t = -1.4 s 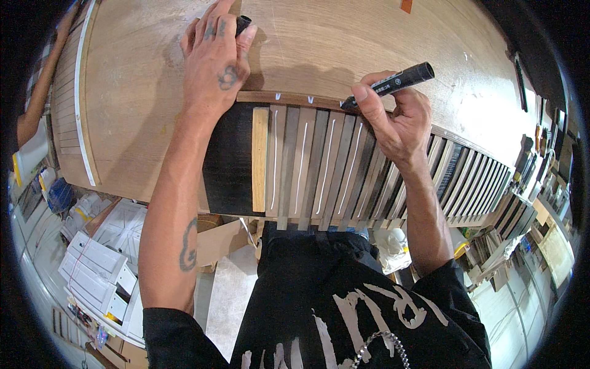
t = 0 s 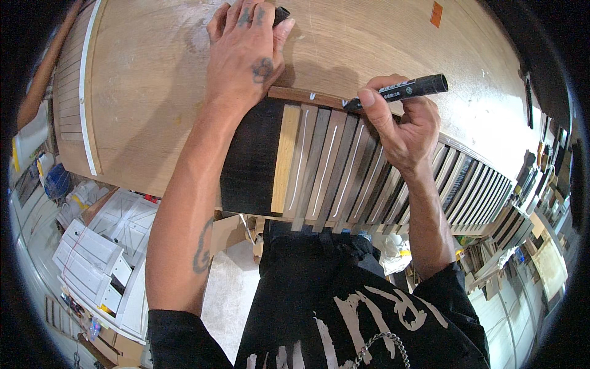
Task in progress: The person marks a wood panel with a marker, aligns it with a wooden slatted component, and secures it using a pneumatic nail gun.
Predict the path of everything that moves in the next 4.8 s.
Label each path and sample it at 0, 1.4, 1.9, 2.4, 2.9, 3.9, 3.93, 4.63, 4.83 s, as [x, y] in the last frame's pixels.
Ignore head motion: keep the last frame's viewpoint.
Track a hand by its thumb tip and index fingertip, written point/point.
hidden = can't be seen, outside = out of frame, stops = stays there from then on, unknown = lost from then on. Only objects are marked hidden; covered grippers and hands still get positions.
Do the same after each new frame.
black marker pen: [399, 91] [372, 78] [373, 76] [408, 69] [441, 262] [443, 335] [443, 337] [424, 341] [417, 336]
black marker cap: [280, 15] hidden [289, 13] [291, 13] [221, 20] [418, 320] [418, 323] [405, 331] [398, 332]
right hand: [360, 103]/[362, 94] [327, 86]/[338, 83] [332, 85]/[342, 79] [386, 61]/[383, 46] [441, 256]/[445, 244] [445, 335]/[445, 331] [444, 337]/[445, 332] [419, 343]/[417, 336] [411, 343]/[409, 335]

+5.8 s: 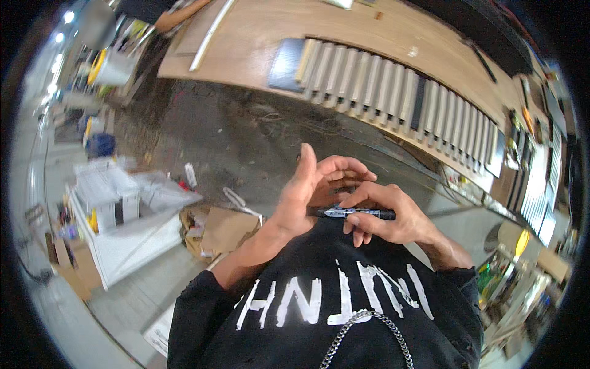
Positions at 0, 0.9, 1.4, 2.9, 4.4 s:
black marker pen: [358, 213] [145, 200] [85, 203] hidden hidden
left hand: [299, 144]/[365, 169] [140, 210]/[153, 209] [158, 235]/[167, 224] [339, 180]/[330, 174] [456, 99]/[452, 117]
right hand: [352, 220]/[347, 212] [138, 190]/[144, 187] [81, 208]/[87, 206] [253, 243]/[254, 238] [514, 129]/[514, 128]

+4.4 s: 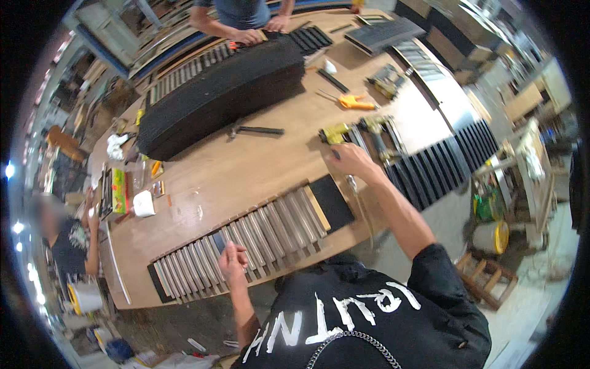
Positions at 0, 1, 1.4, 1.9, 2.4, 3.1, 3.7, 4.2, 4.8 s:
long black wood panel: [219, 83] [230, 120] [244, 182] [250, 253] [266, 273] [227, 268] [225, 256] [225, 254] [233, 253]
left hand: [229, 244]/[244, 252] [262, 232]/[271, 222] [236, 275]/[237, 259] [163, 294]/[172, 289] [193, 314]/[201, 298] [186, 304]/[187, 298] [183, 293]/[185, 287] stops
right hand: [331, 156]/[336, 149] [284, 150]/[283, 150] [308, 219]/[297, 221] [307, 227]/[297, 215] [341, 286]/[334, 272] [373, 242]/[373, 235] [360, 227]/[360, 219] [352, 224]/[351, 217] [342, 229]/[344, 223]

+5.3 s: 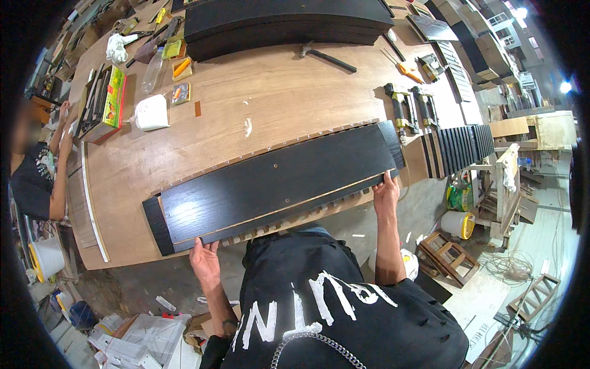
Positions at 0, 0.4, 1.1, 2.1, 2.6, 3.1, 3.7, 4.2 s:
left hand: [196, 241]/[196, 231] [196, 240]/[197, 231] [194, 235]/[208, 243] [169, 196]/[157, 198] [170, 195]/[156, 199] [182, 185]/[178, 184] [193, 180]/[188, 180] [261, 168]/[247, 167]
right hand: [388, 171]/[388, 165] [385, 169]/[385, 162] [387, 164]/[377, 178] [373, 126]/[385, 121] [371, 127]/[383, 122] [371, 131]/[376, 119] [352, 133]/[355, 123] [299, 153]/[304, 146]

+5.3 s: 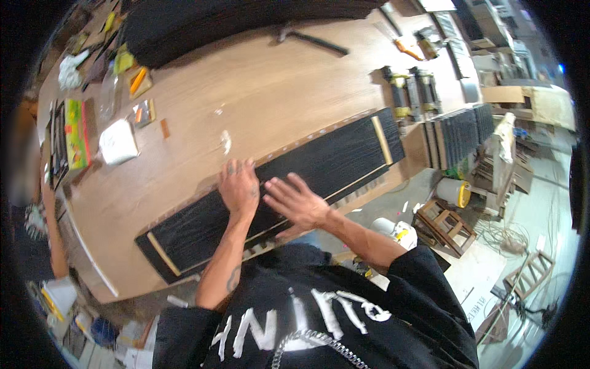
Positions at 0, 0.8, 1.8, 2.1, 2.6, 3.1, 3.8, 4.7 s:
long black wood panel: [275, 193] [265, 189] [309, 175] [265, 182] [267, 190] [256, 197] [263, 197] [268, 191]
left hand: [248, 165]/[244, 164] [158, 206]/[158, 208] [336, 111]/[324, 114] [314, 128]/[301, 129] [159, 206]/[158, 207] [162, 204]/[163, 203] [173, 191]/[170, 192] [183, 160]/[159, 154]
right hand: [280, 237]/[266, 195] [339, 160]/[338, 142] [349, 155]/[352, 143] [350, 152]/[351, 138] [236, 213]/[244, 187] [182, 249]/[180, 233] [180, 229]/[183, 194] [252, 145]/[262, 118]

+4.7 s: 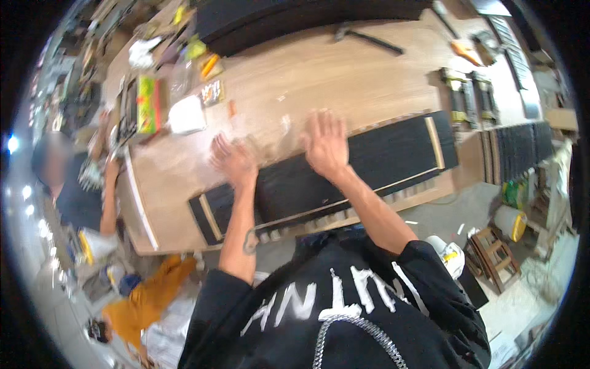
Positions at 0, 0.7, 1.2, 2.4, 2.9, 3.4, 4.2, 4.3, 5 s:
long black wood panel: [318, 181] [318, 181] [315, 185] [311, 181] [316, 180] [313, 180] [307, 183] stops
left hand: [241, 143]/[220, 136] [226, 150]/[209, 144] [230, 191]/[206, 189] [219, 155]/[222, 169] [210, 200]/[198, 199] [212, 197]/[200, 195] [219, 239]/[214, 240] stops
right hand: [304, 137]/[315, 113] [384, 88]/[392, 69] [408, 126]/[422, 108] [390, 117]/[393, 119] [421, 151]/[431, 142] [415, 129]/[423, 120] [426, 178]/[429, 175] stops

